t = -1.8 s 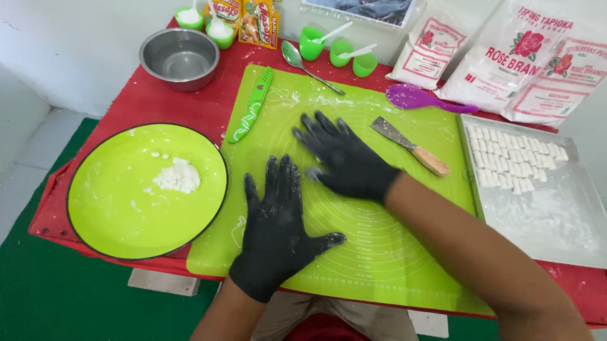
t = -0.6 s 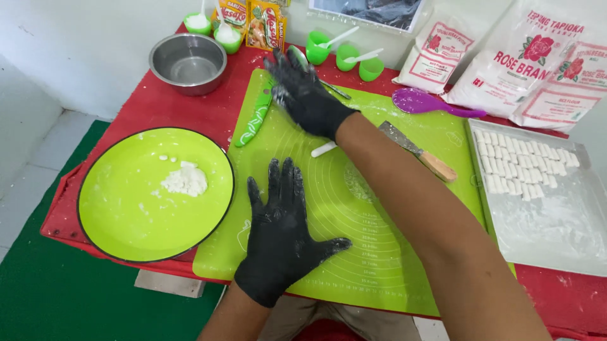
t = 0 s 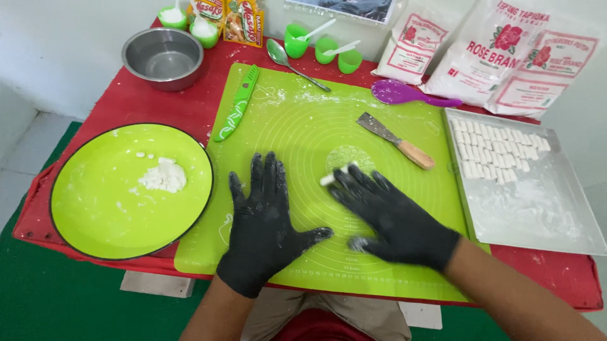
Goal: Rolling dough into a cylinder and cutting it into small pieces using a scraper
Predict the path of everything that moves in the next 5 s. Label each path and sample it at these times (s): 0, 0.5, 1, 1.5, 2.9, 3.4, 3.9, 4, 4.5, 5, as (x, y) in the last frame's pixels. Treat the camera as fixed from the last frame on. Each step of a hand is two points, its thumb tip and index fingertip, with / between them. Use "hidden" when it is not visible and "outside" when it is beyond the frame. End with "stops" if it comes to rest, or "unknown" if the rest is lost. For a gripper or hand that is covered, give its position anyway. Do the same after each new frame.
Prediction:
white dough cylinder: (339, 174) (346, 197) (301, 143) (336, 167) hidden (351, 190) (321, 173) (316, 170) (293, 157) (342, 185)
left hand: (330, 232)/(281, 165) (330, 232)/(282, 164) (331, 231)/(279, 163) (332, 227)/(281, 164) (319, 243)/(269, 172) (319, 243)/(270, 174) (317, 245)/(267, 176) (318, 245)/(269, 175) (319, 243)/(262, 171) (318, 244)/(267, 175)
right hand: (350, 246)/(331, 188) (335, 216)/(331, 165) (245, 87)/(234, 51) (336, 226)/(313, 176) (271, 171)/(263, 124) (359, 277)/(345, 212) (291, 202)/(279, 155) (267, 175)/(253, 130) (252, 126)/(244, 87) (352, 264)/(332, 204)

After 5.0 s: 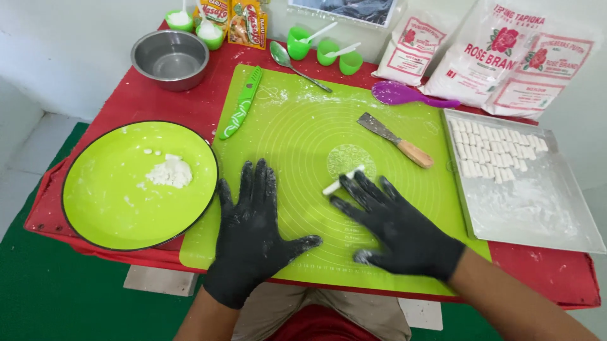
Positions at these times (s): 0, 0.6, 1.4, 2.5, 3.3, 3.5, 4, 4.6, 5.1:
metal scraper with wooden handle: (397, 141) (397, 141) (397, 141) (397, 141) (397, 141) (397, 141) (398, 140) (413, 122) (397, 119)
white dough cylinder: (343, 180) (324, 172) (300, 163) (306, 162) (309, 144) stops
left hand: (319, 239)/(271, 171) (320, 239)/(270, 171) (320, 240)/(268, 169) (320, 239)/(271, 169) (320, 239)/(270, 170) (320, 240)/(271, 170) (314, 234)/(275, 171) (346, 238)/(333, 182) (362, 233)/(346, 178)
right hand: (353, 258)/(334, 200) (305, 186)/(300, 138) (292, 192)/(280, 142) (263, 132)/(251, 93) (287, 171)/(275, 112) (323, 128)/(317, 87) (400, 147)/(407, 140) (417, 109)/(420, 98) (386, 124)/(387, 122)

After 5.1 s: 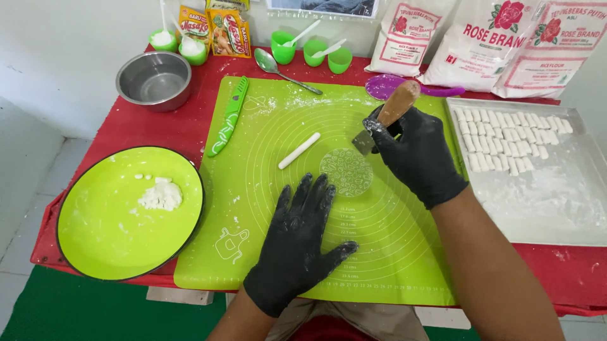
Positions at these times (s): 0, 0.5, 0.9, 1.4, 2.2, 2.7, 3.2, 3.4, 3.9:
metal scraper with wooden handle: (381, 121) (375, 107) (344, 101) (338, 114) (337, 110) (334, 111) (321, 110) (325, 109) (364, 93)
right hand: (374, 125)/(375, 123) (372, 108)/(372, 112) (342, 101)/(344, 92) (337, 114)/(333, 107) (335, 113)/(331, 107) (331, 115)/(329, 109) (318, 113)/(323, 112) (323, 115)/(327, 107) (359, 94)/(356, 92)

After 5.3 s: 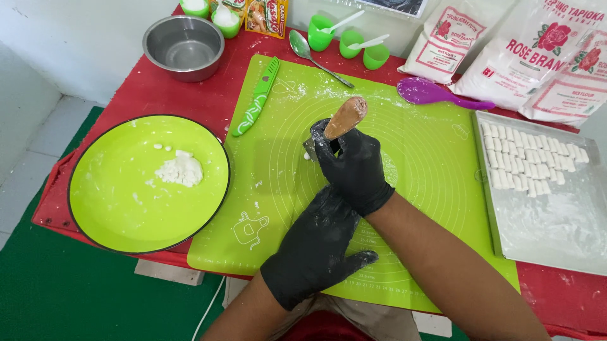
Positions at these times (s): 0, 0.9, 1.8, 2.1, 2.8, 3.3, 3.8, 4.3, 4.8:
metal scraper with wooden handle: (329, 133) (316, 134) (400, 97) (374, 109) (382, 115) (357, 138) (354, 143) (367, 136) (396, 99)
small white dough bit: (354, 124) (354, 124) (354, 124) (354, 130) (345, 153) (333, 187) hidden hidden hidden
small white dough bit: (306, 156) (306, 159) (330, 178) (330, 178) (330, 178) (328, 179) hidden hidden hidden
left hand: (378, 253)/(371, 198) (377, 253)/(366, 193) (377, 260)/(377, 212) (377, 257)/(376, 210) (342, 200)/(326, 185) (340, 201)/(329, 186) (338, 202)/(332, 188) (338, 204)/(338, 201) (119, 167)/(122, 165)
right hand: (319, 137)/(323, 130) (311, 147)/(315, 140) (389, 101)/(387, 97) (368, 115)/(368, 109) (370, 118)/(370, 131) (345, 146)/(347, 157) (343, 154)/(347, 162) (361, 139)/(362, 152) (383, 103)/(372, 101)

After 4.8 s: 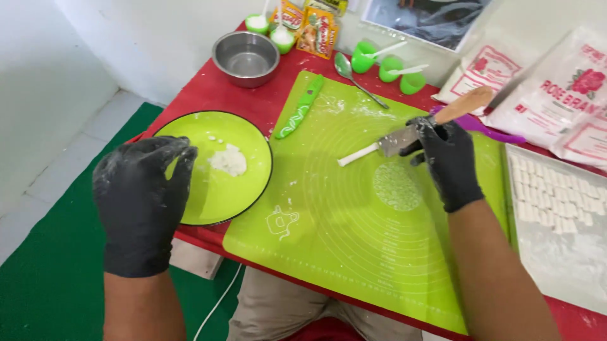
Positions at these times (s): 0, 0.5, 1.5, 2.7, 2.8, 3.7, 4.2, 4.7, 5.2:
metal scraper with wooden handle: (430, 123) (402, 130) (386, 133) (385, 133) (385, 133) (376, 134) stops
left hand: (188, 150)/(189, 149) (382, 105)/(409, 73) (344, 77)/(369, 78) (345, 74)/(372, 80) (345, 75)/(372, 79) stops
right hand: (417, 126)/(406, 123) (394, 130)/(390, 127) (378, 138)/(378, 130) (377, 137)/(378, 129) (378, 137)/(378, 129) (367, 141)/(376, 146) (368, 137)/(374, 144) (365, 141)/(371, 137) (363, 140)/(370, 139)

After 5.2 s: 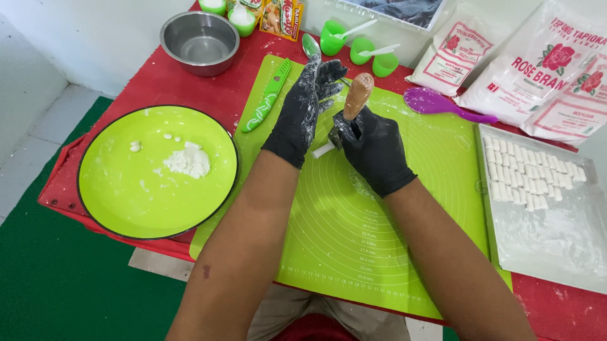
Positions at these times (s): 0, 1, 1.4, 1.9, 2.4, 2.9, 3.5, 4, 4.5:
metal scraper with wooden handle: (348, 117) (362, 107) (362, 107) (368, 110) (369, 110) (369, 115) stops
left hand: (311, 60)/(341, 65) (313, 56)/(339, 63) (313, 59)/(339, 61) (315, 58)/(339, 61) (315, 58)/(340, 61) (314, 57)/(340, 59) (315, 57)/(340, 60) (353, 48)/(361, 17) (323, 205)/(313, 167)
right hand: (336, 126)/(343, 125) (351, 112)/(355, 121) (352, 112)/(351, 115) (353, 114)/(356, 132) (353, 112)/(357, 135) (356, 118)/(356, 136) (357, 118)/(358, 136) (353, 121)/(356, 138) (356, 124)/(352, 133)

